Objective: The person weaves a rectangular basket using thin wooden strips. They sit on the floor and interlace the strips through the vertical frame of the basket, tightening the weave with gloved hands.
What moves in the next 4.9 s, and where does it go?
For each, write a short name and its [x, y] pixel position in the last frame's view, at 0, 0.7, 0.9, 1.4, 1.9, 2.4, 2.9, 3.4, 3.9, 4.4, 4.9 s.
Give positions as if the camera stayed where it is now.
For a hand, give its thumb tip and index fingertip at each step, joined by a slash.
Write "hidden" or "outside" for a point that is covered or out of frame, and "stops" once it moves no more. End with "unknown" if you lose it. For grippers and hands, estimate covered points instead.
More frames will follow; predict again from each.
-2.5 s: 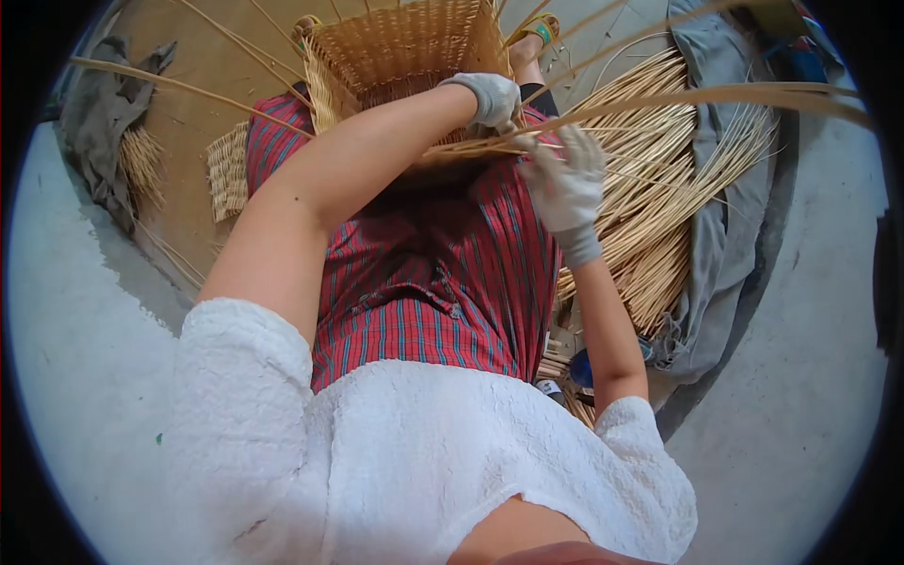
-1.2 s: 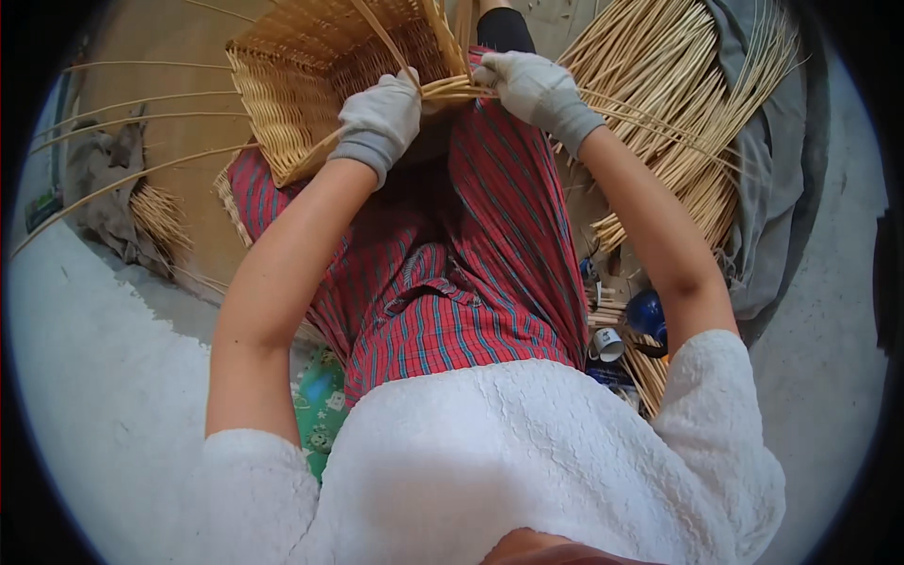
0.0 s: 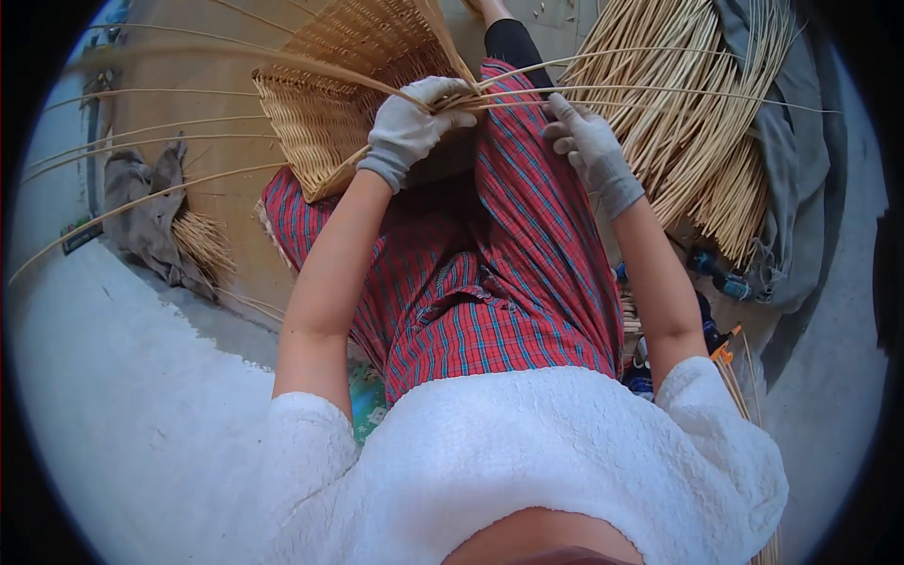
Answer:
left hand: [470, 119]/[466, 92] [484, 101]/[467, 94] [485, 101]/[465, 95] [490, 102]/[478, 92] [491, 103]/[493, 75] [470, 128]/[487, 68] [466, 133]/[482, 91] [466, 129]/[483, 90] [466, 125]/[488, 96] [468, 117]/[484, 98] [463, 115]/[486, 100]
right hand: [548, 96]/[546, 109] [516, 129]/[513, 110] [509, 104]/[498, 91] [482, 54]/[460, 32] outside [486, 57]/[484, 60] [567, 61]/[573, 66] [578, 58]/[591, 55] [452, 55]/[412, 33] outside [497, 1]/[504, 2]

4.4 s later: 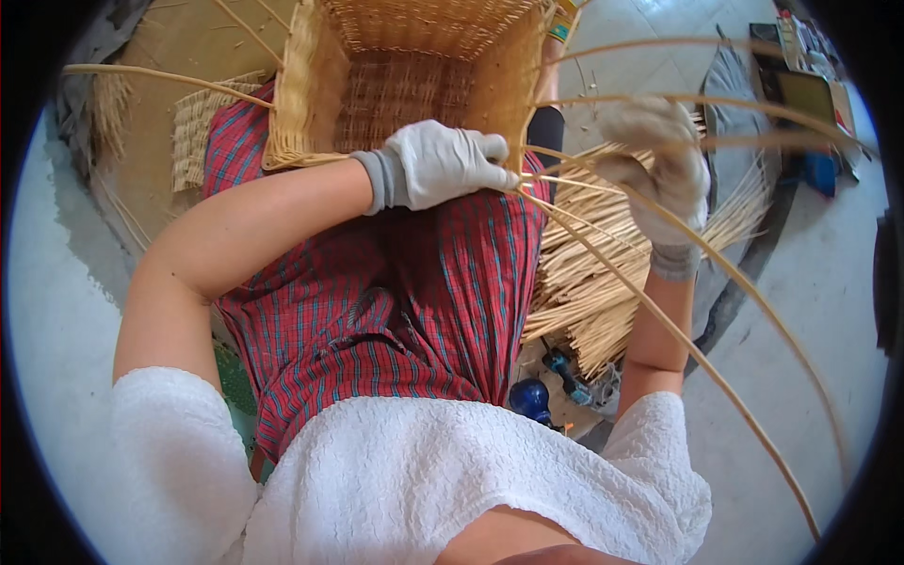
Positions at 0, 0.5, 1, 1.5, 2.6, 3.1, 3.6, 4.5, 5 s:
rectangular wicker basket: [405, 79] [400, 91] [408, 91] [426, 74] [450, 74] [424, 81] [417, 80] [407, 103] [389, 113]
left hand: [485, 189]/[510, 182] [479, 182]/[505, 181] [487, 182]/[506, 167] [490, 182]/[490, 166] [470, 186]/[481, 169] [445, 176]/[480, 171] [462, 171]/[488, 170] [497, 176]/[488, 156] [494, 184]/[512, 145]
right hand: [613, 131]/[605, 107] [579, 104]/[580, 106] [566, 200]/[549, 197] [523, 104]/[523, 110] [557, 51]/[568, 23] [498, 147]/[503, 121] [488, 171]/[508, 150] [523, 157]/[529, 146] [563, 85]/[561, 77]

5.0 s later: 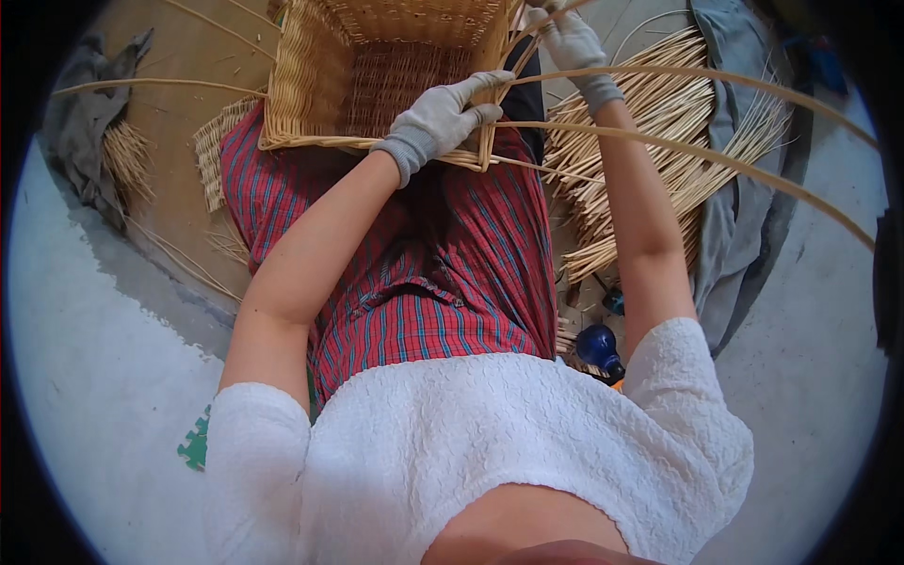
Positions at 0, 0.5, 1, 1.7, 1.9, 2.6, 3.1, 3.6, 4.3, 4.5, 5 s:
rectangular wicker basket: [387, 73] [396, 65] [396, 58] [391, 64] [399, 62] [394, 64] [386, 91] [395, 97] [385, 115] [394, 105] [391, 100]
left hand: [500, 114]/[508, 76] [489, 108]/[500, 72] [482, 116]/[494, 80] [484, 116]/[495, 75] [489, 122]/[508, 75] [489, 168]/[471, 136] [478, 188]/[450, 179] [485, 173]/[454, 165] [499, 120]/[496, 108] [510, 119]/[486, 110] [516, 111]/[507, 100]
right hand: [537, 13]/[537, 9] [539, 160]/[552, 153] [539, 48]/[541, 34] [506, 51]/[482, 22] [530, 70]/[513, 54] [508, 31]/[509, 34] [506, 64]/[506, 74] [501, 177]/[500, 160] [505, 121]/[503, 87] [591, 56]/[581, 35] [538, 44]/[561, 43]

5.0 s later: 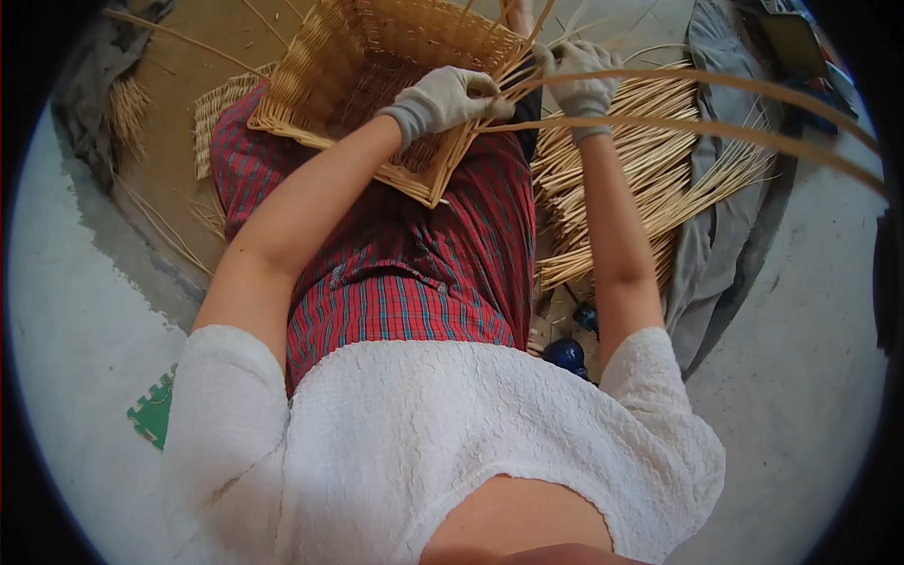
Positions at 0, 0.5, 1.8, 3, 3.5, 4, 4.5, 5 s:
rectangular wicker basket: [388, 85] [387, 79] [436, 91] [384, 63] [432, 102] [412, 96] [394, 83] [393, 78]
red-handled pruning shears: hidden hidden hidden [421, 185] [440, 262] [468, 255] hidden hidden
thin wicker strip: hidden hidden hidden [539, 93] [566, 177] [512, 125] [493, 222] [537, 226]
left hand: [504, 107]/[498, 98] [478, 102]/[486, 87] [419, 146]/[425, 137] [529, 90]/[527, 81] [499, 179]/[508, 174] [413, 170]/[426, 154] [426, 205]/[432, 194] [457, 243]/[456, 230]
right hand: [534, 50]/[556, 53] [514, 53]/[530, 25] [492, 309]/[523, 314] [408, 205]/[416, 203] [419, 256]/[417, 276] [452, 282]/[458, 288] [505, 247]/[511, 243] [486, 235]/[483, 215]

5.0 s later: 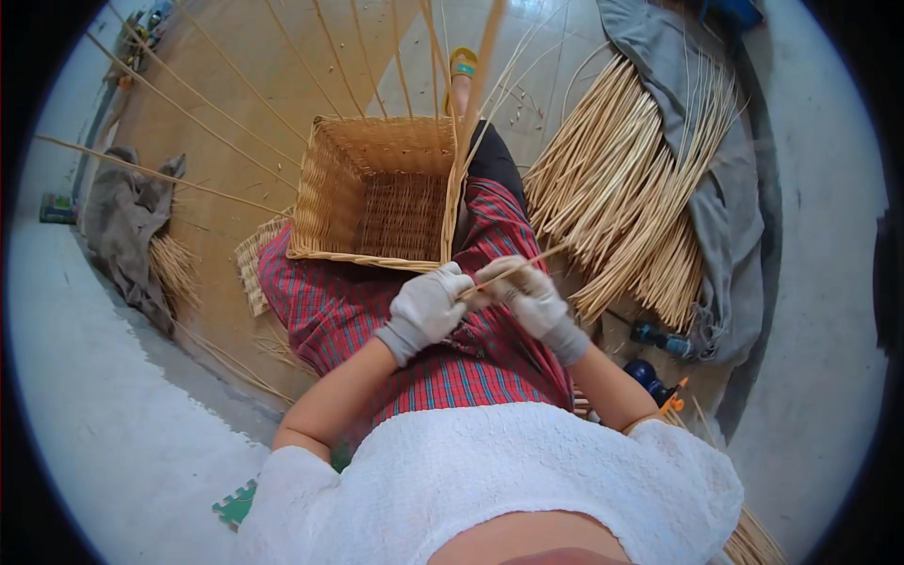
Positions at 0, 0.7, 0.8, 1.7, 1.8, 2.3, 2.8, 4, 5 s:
rectangular wicker basket: [379, 192] [373, 186] [372, 186] [375, 185] [371, 183] [372, 180] [372, 178] [367, 176] [368, 152]
thin wicker strip: [534, 260] [588, 65] [586, 66] [554, 35] [543, 70] [558, 54] [556, 88] hidden hidden
left hand: [476, 300]/[473, 291] [468, 140]/[453, 129] [470, 139]/[454, 127] [469, 132]/[468, 129] [466, 133]/[464, 130] [469, 135]/[462, 133] [478, 140]/[462, 137] [485, 122]/[479, 108] [478, 130]/[476, 112]
right hand: [495, 283]/[486, 269] [523, 87]/[521, 88] [523, 88]/[521, 87] [489, 88]/[489, 92] [497, 93]/[493, 97] [475, 103]/[471, 101] [531, 99]/[520, 104] [474, 98]/[477, 97] [471, 74]/[474, 101]

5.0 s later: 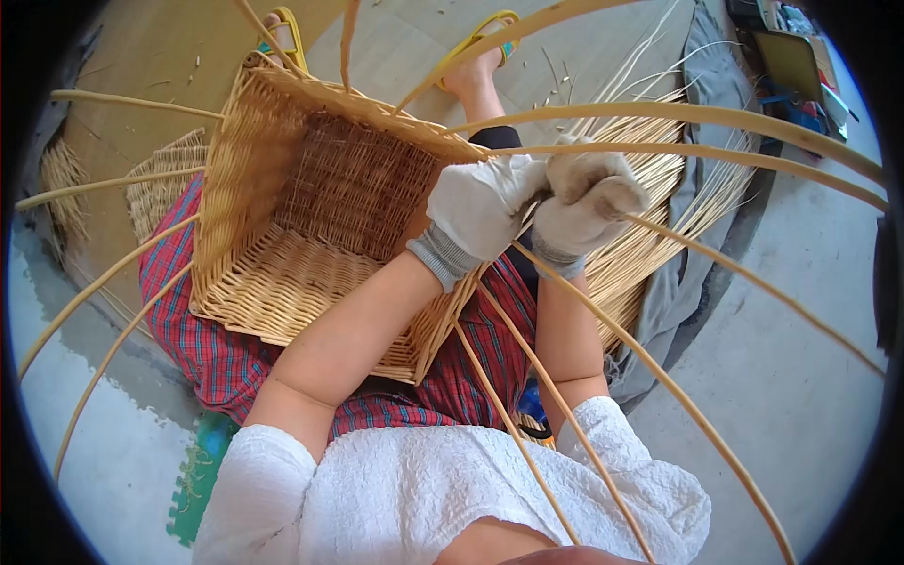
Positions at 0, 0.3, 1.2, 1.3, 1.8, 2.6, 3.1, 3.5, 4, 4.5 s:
rectangular wicker basket: [346, 212] [337, 219] [340, 214] [330, 221] [328, 226] [315, 217] [342, 218] [333, 234] stops
left hand: [531, 192]/[549, 170] [534, 196]/[551, 170] [489, 251]/[494, 213] [491, 252]/[494, 208] [478, 241]/[476, 203] [461, 183]/[476, 175] [474, 191]/[477, 152] [460, 200]/[473, 188] [466, 199]/[473, 173] [481, 210]/[487, 181]
right hand: [620, 181]/[566, 174] [624, 175]/[569, 180] [526, 157]/[531, 142] [524, 164]/[526, 143] [500, 184]/[496, 161] [474, 248]/[544, 180] [583, 152]/[594, 135] [544, 127]/[555, 126] [553, 149]/[584, 133] [508, 90]/[522, 93]

